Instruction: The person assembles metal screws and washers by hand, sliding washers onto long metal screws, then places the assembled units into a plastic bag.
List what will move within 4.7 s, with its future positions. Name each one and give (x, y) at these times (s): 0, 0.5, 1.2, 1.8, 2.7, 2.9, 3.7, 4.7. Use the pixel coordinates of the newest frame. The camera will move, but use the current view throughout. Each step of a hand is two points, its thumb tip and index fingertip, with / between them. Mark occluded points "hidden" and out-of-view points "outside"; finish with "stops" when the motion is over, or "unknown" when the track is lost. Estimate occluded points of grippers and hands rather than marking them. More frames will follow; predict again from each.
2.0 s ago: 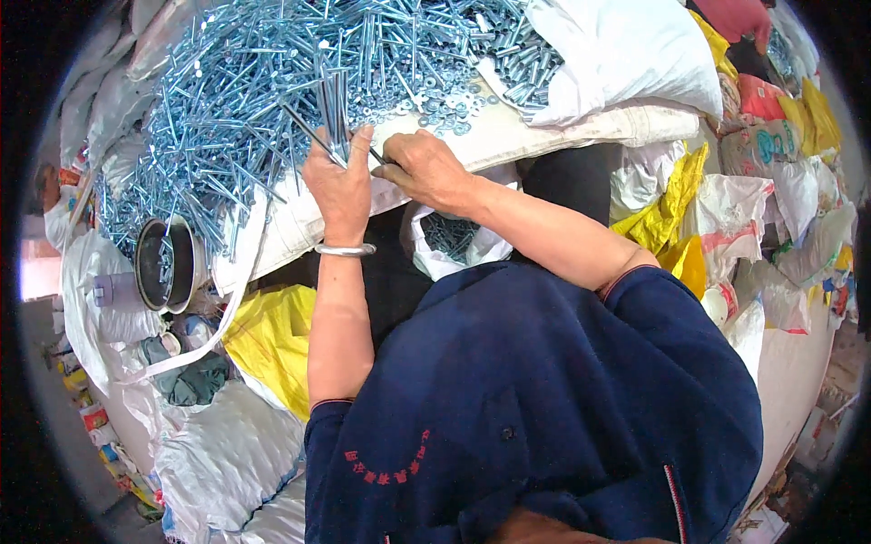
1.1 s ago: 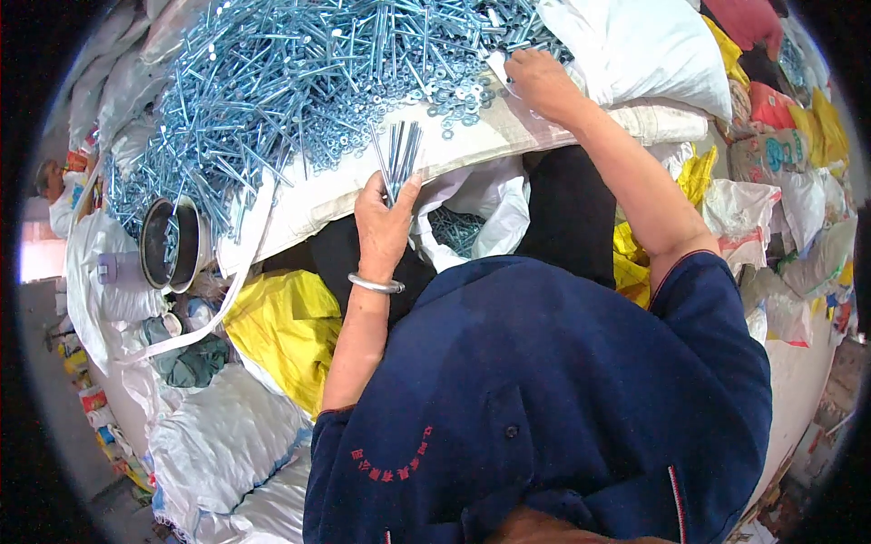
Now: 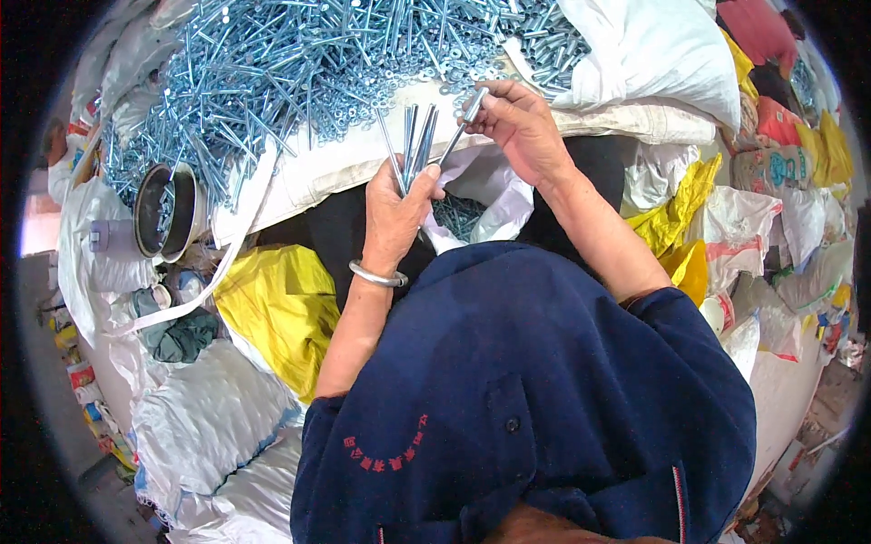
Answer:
bunch of long metal screws: (414, 144) (400, 144) (344, 160) (346, 157) (365, 155) stops
long metal screw: (452, 144) (441, 154) (371, 183) (373, 179) (397, 161) stops
short metal sleeve: (474, 105) (460, 123) (370, 195) (372, 188) hidden hidden hidden hidden
left hand: (436, 168)/(427, 173) (420, 160)/(416, 167) (358, 174)/(363, 179) (358, 169)/(367, 173) (386, 163)/(382, 171) (387, 163)/(381, 174) (380, 160)/(381, 175) (379, 162)/(382, 174)
right hand: (491, 96)/(477, 86) (474, 111)/(471, 105) (468, 107)/(465, 103) (396, 104)/(398, 95) (407, 132)/(403, 123) (405, 132)/(400, 124) (385, 81)/(380, 79) (394, 84)/(389, 80)

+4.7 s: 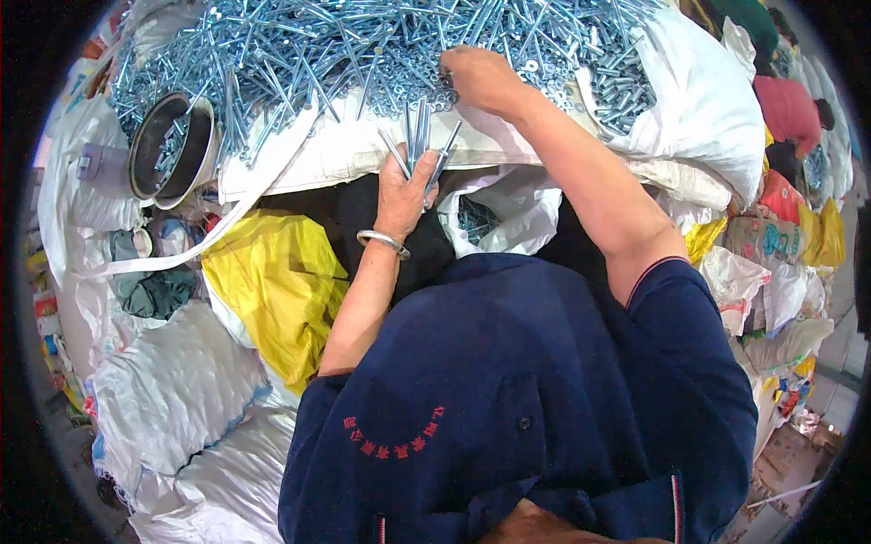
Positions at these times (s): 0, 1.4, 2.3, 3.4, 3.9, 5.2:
bunch of long metal screws: (414, 136) (389, 73) (475, 56) (477, 60) (485, 129) (529, 257)
long metal screw: (444, 155) (478, 106) (479, 111) (480, 118) (484, 200) hidden
left hand: (432, 153)/(428, 165) (446, 95)/(436, 94) (496, 80)/(477, 74) (503, 83)/(475, 81) (501, 154)/(477, 155) (531, 280)/(519, 277)
right hand: (459, 75)/(455, 70) (470, 98)/(476, 96) (513, 86)/(484, 78) (484, 111)/(479, 90) (481, 209)/(494, 201) (540, 231)/(522, 252)

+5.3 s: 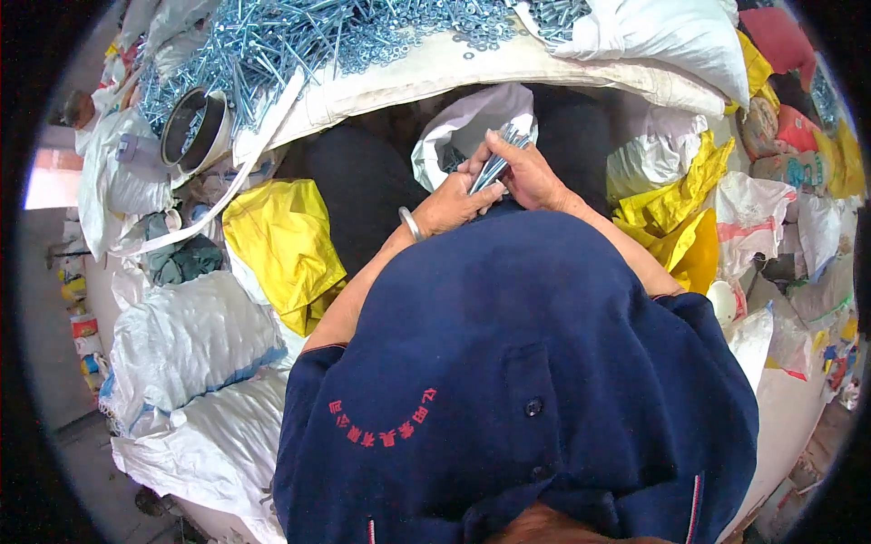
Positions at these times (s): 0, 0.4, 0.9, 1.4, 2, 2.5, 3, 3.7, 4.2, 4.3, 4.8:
bunch of long metal screws: (495, 163) (495, 162) (452, 150) (440, 145) (439, 142) (428, 92) (424, 97) (396, 110) (389, 111) (387, 112) (389, 100)
long metal screw: hidden hidden (479, 156) (469, 152) (466, 147) (465, 97) (461, 100) (430, 120) (421, 116) (419, 117) (427, 95)
short metal sleeve: hidden hidden hidden hidden hidden (497, 44) (471, 78) (426, 132) (419, 128) (417, 129) hidden
left hand: (503, 186)/(492, 199) (491, 183)/(489, 200) (467, 175)/(464, 183) (456, 167)/(447, 173) (455, 163)/(446, 170) (454, 114)/(450, 120) (450, 114)/(447, 121) (413, 120)/(421, 136) (408, 119)/(413, 138) (407, 119)/(411, 137) (412, 110)/(409, 126)
right hand: (493, 131)/(482, 154) (491, 143)/(479, 156) (473, 161)/(471, 164) (521, 79)/(521, 80) (563, 42)/(560, 40) (505, 36)/(497, 33) (476, 74)/(475, 67) (478, 60)/(478, 58) (425, 52)/(426, 45) (424, 53)/(426, 46) (435, 73)/(430, 66)

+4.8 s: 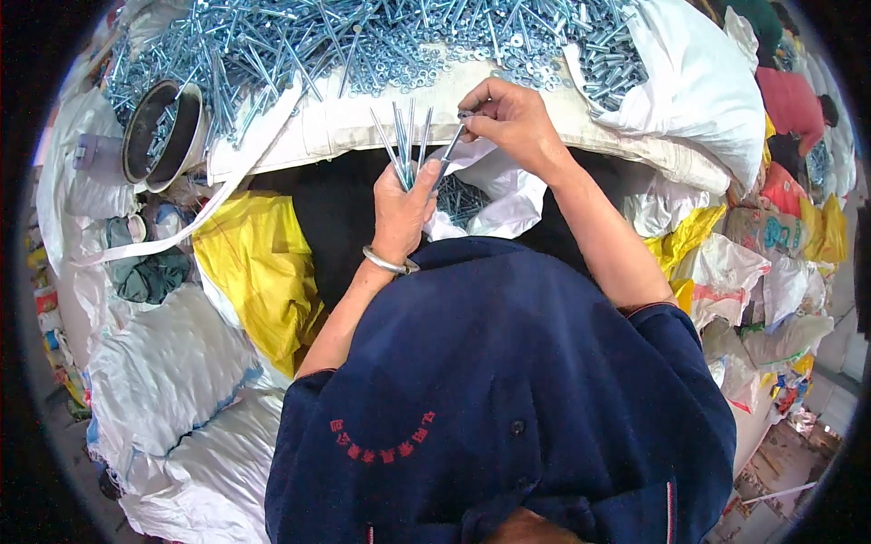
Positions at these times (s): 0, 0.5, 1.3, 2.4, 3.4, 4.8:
bunch of long metal screws: (406, 141) (405, 142) (400, 138) (397, 137) (424, 139) (429, 38)
long metal screw: (452, 144) (453, 147) (443, 142) (449, 140) (462, 160) (448, 96)
left hand: (432, 161)/(425, 176) (436, 163)/(426, 175) (429, 153)/(422, 171) (429, 158)/(418, 172) (448, 165)/(433, 166) (463, 68)/(451, 69)
right hand: (469, 123)/(464, 111) (468, 130)/(467, 118) (443, 50)/(439, 47) (475, 123)/(465, 116) (475, 147)/(476, 152) (443, 102)/(454, 87)

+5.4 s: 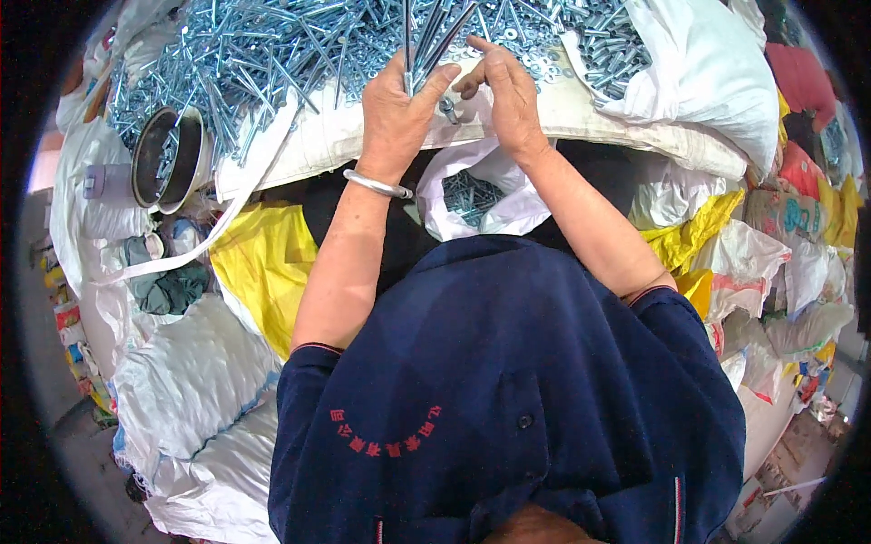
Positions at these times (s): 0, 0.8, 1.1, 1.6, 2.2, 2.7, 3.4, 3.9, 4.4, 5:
bunch of long metal screws: (425, 48) (429, 49) (430, 51) (408, 41) (422, 99) (433, 116) (440, 116) (422, 119) (385, 116) (366, 121)
long metal screw: hidden hidden hidden hidden (470, 96) (476, 116) (494, 125) (471, 139) (431, 127) (406, 128)
short metal sleeve: hidden hidden hidden hidden hidden hidden (520, 105) (475, 135) (423, 146) (402, 145)
left hand: (455, 71)/(439, 59) (460, 72)/(444, 58) (459, 75)/(440, 62) (443, 67)/(428, 70) (446, 114)/(431, 131) (459, 134)/(446, 151) (475, 144)/(453, 154) (452, 134)/(443, 144) (407, 127)/(412, 145) (387, 130)/(395, 141)
right hand: (488, 58)/(467, 43) (474, 64)/(466, 37) (452, 86)/(441, 70) (428, 113)/(444, 104) (603, 77)/(601, 76) (584, 71)/(585, 66) (528, 94)/(507, 104) (492, 108)/(481, 106) (497, 70)/(497, 67) (444, 65)/(446, 59)

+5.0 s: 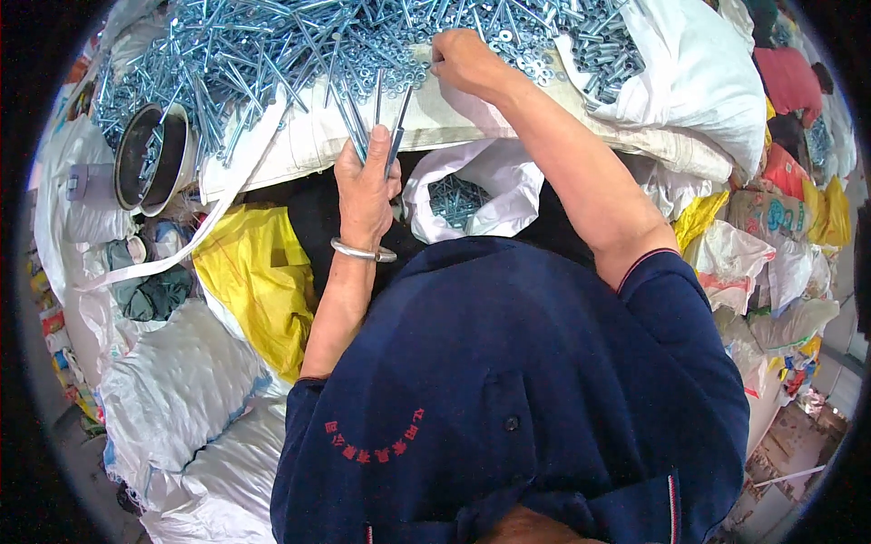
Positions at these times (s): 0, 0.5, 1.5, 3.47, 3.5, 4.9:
bunch of long metal screws: (358, 120) (377, 122) (379, 121) (381, 121) (382, 120) (399, 34)
long metal screw: (399, 128) (422, 124) (431, 116) (425, 123) (426, 122) (425, 85)
short metal sleeve: (395, 146) (412, 143) hidden hidden hidden hidden
left hand: (380, 130)/(387, 142) (405, 135)/(402, 149) (414, 132)/(398, 143) (409, 130)/(412, 142) (410, 130)/(411, 141) (431, 54)/(414, 53)
right hand: (436, 65)/(439, 59) (445, 95)/(442, 84) (451, 104)/(452, 88) (435, 110)/(431, 104) (434, 111)/(430, 105) (452, 51)/(420, 51)

